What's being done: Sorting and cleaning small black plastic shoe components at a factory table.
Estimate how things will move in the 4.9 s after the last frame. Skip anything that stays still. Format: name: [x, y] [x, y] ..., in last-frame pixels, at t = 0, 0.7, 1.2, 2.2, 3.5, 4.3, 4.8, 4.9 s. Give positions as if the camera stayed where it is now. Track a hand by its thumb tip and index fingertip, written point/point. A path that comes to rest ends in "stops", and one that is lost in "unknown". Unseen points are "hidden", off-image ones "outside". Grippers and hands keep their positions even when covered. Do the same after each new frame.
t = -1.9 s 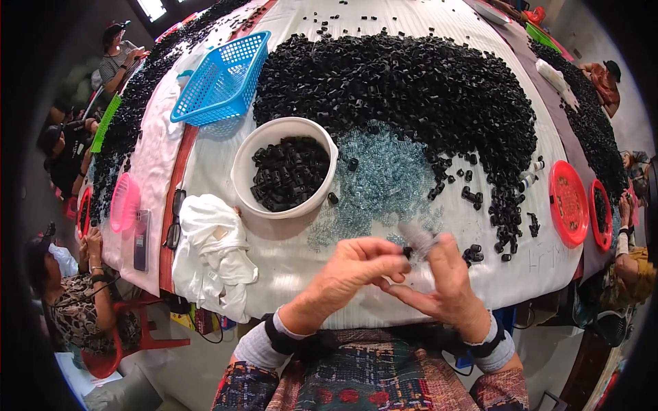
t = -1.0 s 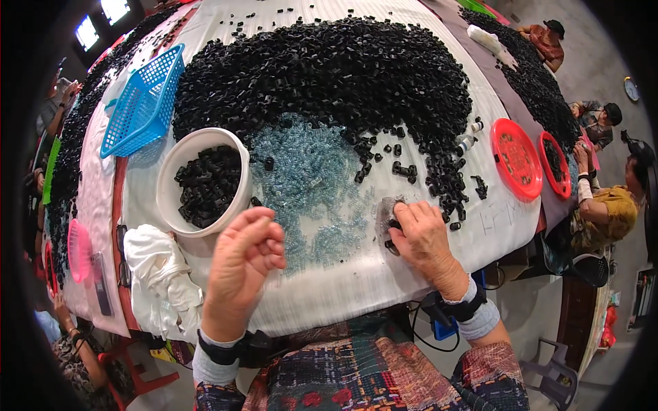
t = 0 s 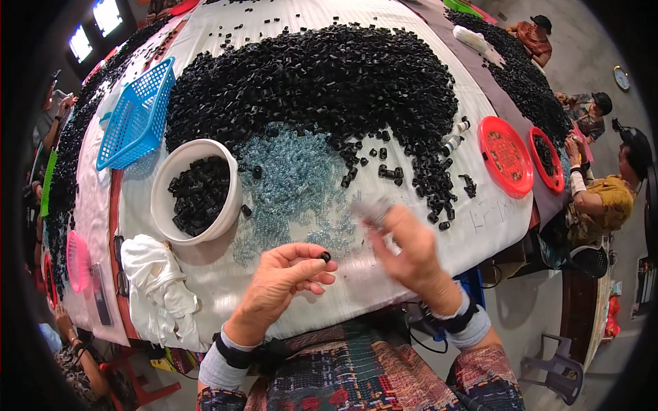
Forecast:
small black plastic cap: [325, 257] [315, 256] [313, 256] [308, 257] [322, 253] [331, 254] [319, 243] [319, 246]
left hand: [320, 262]/[322, 253] [311, 260]/[314, 250] [333, 247]/[338, 249] [310, 225]/[324, 246] [325, 260]/[322, 251] [332, 262]/[329, 252] [319, 252]/[319, 242] [317, 253]/[317, 244]
right hand: [376, 235]/[369, 216] [383, 226]/[377, 214] [347, 256]/[340, 242] [347, 241]/[348, 221] [343, 254]/[343, 243] [348, 257]/[346, 250] [357, 239]/[348, 217] [388, 186]/[380, 162]

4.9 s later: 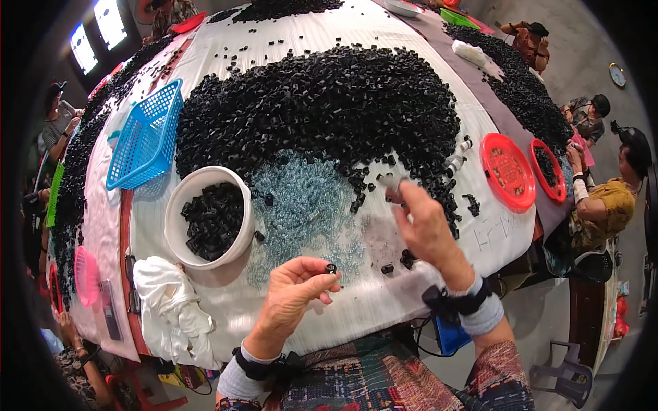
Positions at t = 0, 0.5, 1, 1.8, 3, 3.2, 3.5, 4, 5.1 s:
small black plastic cap: [331, 269] [328, 270] [340, 274] [344, 273] [343, 268] [340, 268] [341, 274] [349, 278] [351, 282]
left hand: [329, 276]/[329, 267] [324, 278]/[324, 268] [341, 280]/[339, 273] [346, 280]/[343, 271] [341, 272]/[342, 269] [337, 272]/[341, 271] [336, 271]/[341, 270] [344, 276]/[348, 279] [347, 286]/[351, 287]
right hand: [396, 210]/[388, 187] [389, 192]/[382, 187] [389, 227]/[378, 212] [351, 271]/[348, 252] [353, 270]/[353, 261] [349, 276]/[351, 261] [338, 292]/[349, 266] [345, 290]/[357, 274] [348, 290]/[357, 278]

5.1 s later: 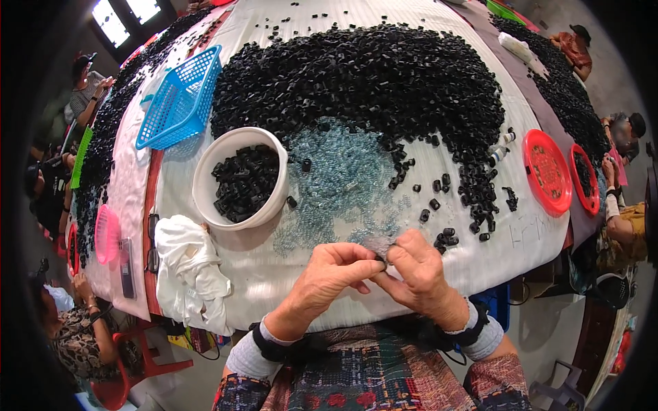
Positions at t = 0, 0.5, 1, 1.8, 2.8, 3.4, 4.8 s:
small black plastic cap: [379, 260] [258, 184] hidden hidden hidden hidden hidden
small black plastic cap: [425, 216] [425, 216] [422, 215] [347, 247] [354, 245] [370, 249] [366, 244]
left hand: [375, 264]/[378, 265] [245, 188]/[262, 186] [257, 200]/[274, 192] [340, 244]/[343, 241] [355, 254]/[354, 245] [371, 258]/[368, 250] [367, 253]/[367, 244]
right hand: [375, 268]/[387, 256] [439, 211]/[438, 187] [423, 225]/[425, 207] [426, 231]/[419, 218] [415, 244]/[411, 230] [398, 255]/[396, 240] [420, 211]/[419, 198]

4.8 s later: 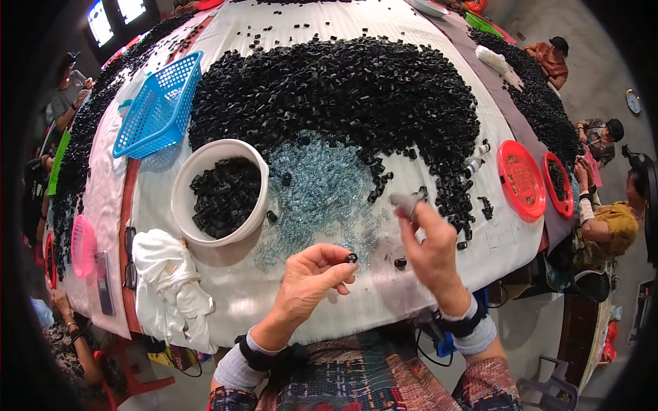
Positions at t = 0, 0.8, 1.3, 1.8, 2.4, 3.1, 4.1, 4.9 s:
small black plastic cap: [352, 258] [343, 255] [361, 258] [359, 262] [356, 262] [358, 271] [358, 277] hidden
left hand: [352, 266]/[351, 257] [342, 264]/[341, 255] [358, 269]/[357, 258] [362, 270]/[360, 259] [354, 267]/[354, 263] [351, 269]/[356, 270] [349, 274]/[354, 277] [201, 183]/[216, 181]
right hand: [402, 224]/[402, 212] [397, 204]/[394, 194] [380, 251]/[375, 232] [374, 256]/[375, 244] [365, 266]/[368, 260] [350, 284]/[364, 266] [351, 287]/[365, 274] [426, 240]/[423, 231]

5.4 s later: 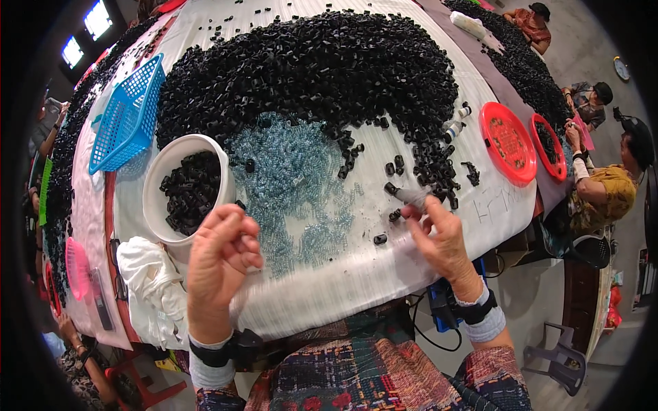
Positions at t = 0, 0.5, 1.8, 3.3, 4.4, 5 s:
small black plastic cap: [395, 216] [367, 244] [326, 243] [329, 243] [339, 247] [340, 251]
left hand: [227, 214]/[236, 211] [337, 256]/[337, 254] [321, 254]/[323, 242] [325, 254]/[327, 241] [332, 256]/[336, 244] [338, 262]/[339, 246]
right hand: [416, 217]/[412, 193] [374, 258]/[374, 239] [342, 238]/[330, 216] [379, 219]/[369, 197] [397, 220]/[390, 211] [354, 251]/[356, 241]

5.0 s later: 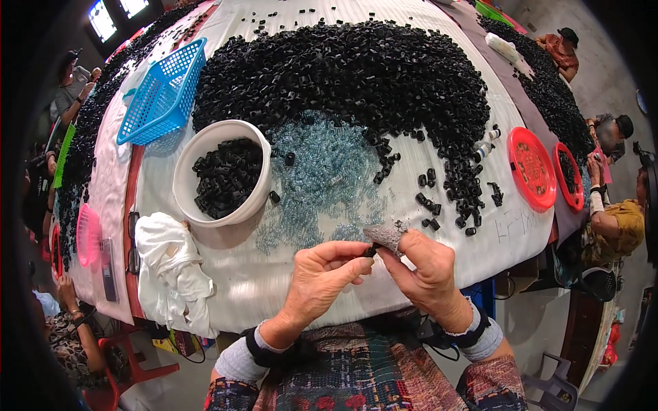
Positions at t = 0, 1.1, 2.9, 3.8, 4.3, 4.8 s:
small black plastic cap: [369, 252] [365, 250] [331, 231] hidden hidden hidden
small black plastic cap: hidden hidden hidden [402, 212] [389, 212] [367, 249]
left hand: [367, 261]/[368, 247] [362, 256]/[364, 250] [326, 238]/[334, 238] [297, 215]/[302, 205] [345, 244]/[349, 238] [362, 250]/[360, 241]
right hand: [383, 253]/[387, 243] [375, 257]/[379, 254] [374, 258]/[381, 235] [412, 212]/[412, 196] [391, 229]/[389, 212] [375, 261]/[373, 244]

